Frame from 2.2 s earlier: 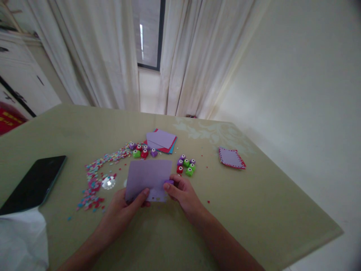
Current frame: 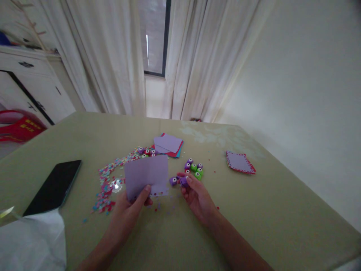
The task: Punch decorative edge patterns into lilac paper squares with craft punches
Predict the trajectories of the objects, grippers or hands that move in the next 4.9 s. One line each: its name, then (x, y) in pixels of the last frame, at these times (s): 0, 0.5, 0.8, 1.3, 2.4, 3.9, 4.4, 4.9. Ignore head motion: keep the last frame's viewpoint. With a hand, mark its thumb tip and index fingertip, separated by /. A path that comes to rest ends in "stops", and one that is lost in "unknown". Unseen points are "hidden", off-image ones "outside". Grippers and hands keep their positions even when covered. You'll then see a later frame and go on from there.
lilac paper square: (147, 176) (153, 183) (155, 183) (159, 188) (161, 189) (115, 163) (122, 164) (131, 168)
purple craft punch: (184, 181) (182, 182) (181, 183) (181, 186) (180, 189) (182, 177) stops
red craft punch: (153, 157) (153, 157) (153, 157) (153, 157) (153, 157) (153, 157) (151, 159) (159, 169)
left hand: (151, 186)/(147, 199) (157, 191)/(152, 206) (158, 192)/(151, 208) (161, 197)/(153, 214) (163, 197)/(157, 214) (126, 174)/(126, 183) (129, 174)/(129, 185) (137, 177)/(135, 190)
right hand: (185, 177)/(180, 174) (181, 186)/(179, 174) (178, 189)/(177, 180) (179, 189)/(179, 183) (177, 190)/(175, 185) (190, 180)/(186, 173) (148, 165)/(149, 157) (160, 171)/(159, 167)

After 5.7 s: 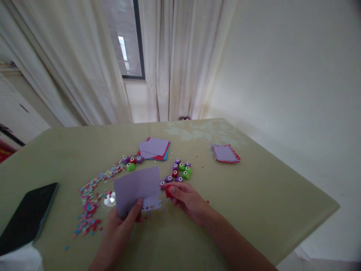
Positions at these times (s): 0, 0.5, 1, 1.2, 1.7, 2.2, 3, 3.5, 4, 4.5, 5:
lilac paper square: (138, 190) (148, 198) (148, 197) (147, 198) (146, 197) (147, 198) (153, 201) (152, 201) (138, 188) (156, 203) (143, 196)
green craft punch: (131, 167) (131, 167) (131, 167) (131, 167) (131, 167) (131, 167) (131, 167) (131, 167) (131, 167) (131, 167) (144, 173)
left hand: (143, 199)/(137, 219) (149, 208)/(142, 229) (149, 207)/(143, 228) (149, 206)/(142, 228) (146, 206)/(141, 226) (147, 206)/(142, 226) (152, 210)/(146, 228) (152, 209)/(146, 228) (141, 198)/(138, 217) (152, 212)/(149, 225) (142, 204)/(138, 223)
right hand: (168, 189)/(162, 188) (163, 199)/(168, 193) (166, 197)/(169, 190) (167, 196)/(171, 189) (167, 197)/(169, 187) (165, 201)/(169, 189) (165, 197)/(162, 196) (165, 198)/(163, 200) (169, 194)/(166, 194) (128, 172)/(125, 164) unknown

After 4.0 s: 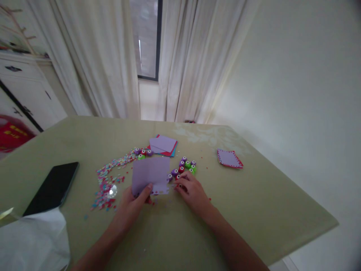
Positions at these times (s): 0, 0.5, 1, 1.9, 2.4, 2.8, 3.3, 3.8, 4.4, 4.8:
lilac paper square: (151, 175) (166, 191) (156, 182) (159, 185) (162, 189) (163, 190) (161, 186) (159, 183) (157, 181) (165, 188)
green craft punch: (142, 157) (142, 157) (154, 164) (181, 179) (182, 181) (183, 183) (185, 176) (179, 196) stops
left hand: (153, 184)/(148, 201) (163, 197)/(158, 208) (155, 188)/(149, 204) (158, 192)/(151, 208) (160, 195)/(153, 208) (161, 197)/(155, 210) (159, 193)/(153, 207) (158, 189)/(153, 205) (156, 188)/(152, 205) (162, 194)/(162, 205)
right hand: (175, 186)/(173, 186) (140, 161)/(139, 154) unknown

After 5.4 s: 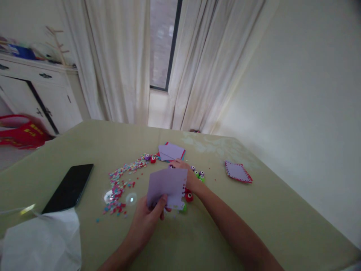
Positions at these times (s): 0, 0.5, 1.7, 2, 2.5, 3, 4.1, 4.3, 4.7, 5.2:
lilac paper square: (167, 188) (166, 189) (169, 196) (172, 199) (173, 201) (173, 201) (170, 193) (174, 195) (180, 197) (169, 185)
purple craft punch: (171, 166) (191, 187) (195, 188) (196, 188) (194, 190) (194, 189) (198, 199) (198, 196) hidden hidden
red craft punch: (153, 160) (153, 160) (153, 160) (153, 160) (153, 160) (153, 160) (153, 160) (153, 160) (153, 160) (161, 161)
left hand: (167, 194)/(164, 211) (167, 196)/(158, 214) (170, 203)/(162, 217) (170, 206)/(164, 219) (173, 208)/(167, 221) (173, 209)/(166, 223) (171, 201)/(163, 218) (174, 202)/(170, 217) (174, 200)/(173, 216) (167, 191)/(163, 203)
right hand: (169, 168)/(168, 165) (190, 192)/(188, 184) (193, 192)/(192, 185) (195, 189)/(191, 185) (194, 190)/(190, 185) (193, 190)/(191, 186) (193, 209)/(193, 196) (195, 199)/(194, 194) (166, 172)/(162, 163) (160, 167)/(159, 163)

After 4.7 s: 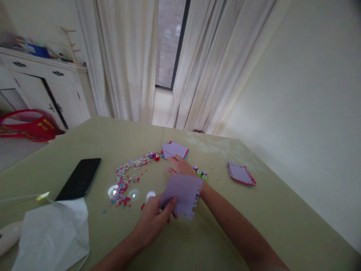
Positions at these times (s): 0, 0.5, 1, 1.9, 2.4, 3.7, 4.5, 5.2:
lilac paper square: (182, 194) (171, 182) (173, 187) (175, 198) (175, 197) (181, 206) (173, 193) (180, 193)
red craft punch: (157, 157) (164, 159) (195, 185) (205, 185) (205, 187) (204, 189) (212, 184) hidden
left hand: (176, 197)/(174, 212) (170, 188)/(165, 200) (172, 194)/(165, 208) (173, 204)/(163, 222) (174, 204)/(164, 221) (176, 210)/(168, 227) (173, 201)/(163, 218) (175, 197)/(172, 206)
right hand: (169, 169)/(165, 161) (163, 165)/(162, 161) (194, 192)/(194, 183) (206, 186)/(205, 183) (205, 189)/(204, 184) (201, 193)/(198, 186) (203, 189)/(204, 179) unknown

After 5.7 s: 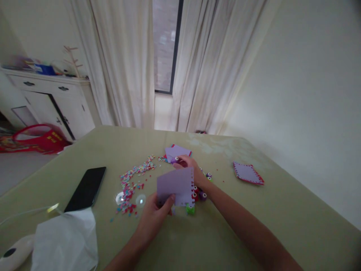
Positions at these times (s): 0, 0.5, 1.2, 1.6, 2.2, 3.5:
lilac paper square: (176, 187) (175, 192) (171, 200) (173, 203) (172, 202) (165, 192)
purple craft punch: (177, 160) (202, 188) (187, 207) (186, 214) (187, 216) (201, 192)
left hand: (175, 194)/(170, 202) (170, 191)/(166, 197) (168, 187)/(165, 192) (170, 189)/(167, 196) (174, 196)/(170, 196) (166, 188)/(163, 189)
right hand: (178, 161)/(177, 157) (206, 189)/(201, 179) (190, 213)/(186, 200) (189, 217)/(188, 209) (190, 217)/(189, 208) (203, 189)/(201, 185)

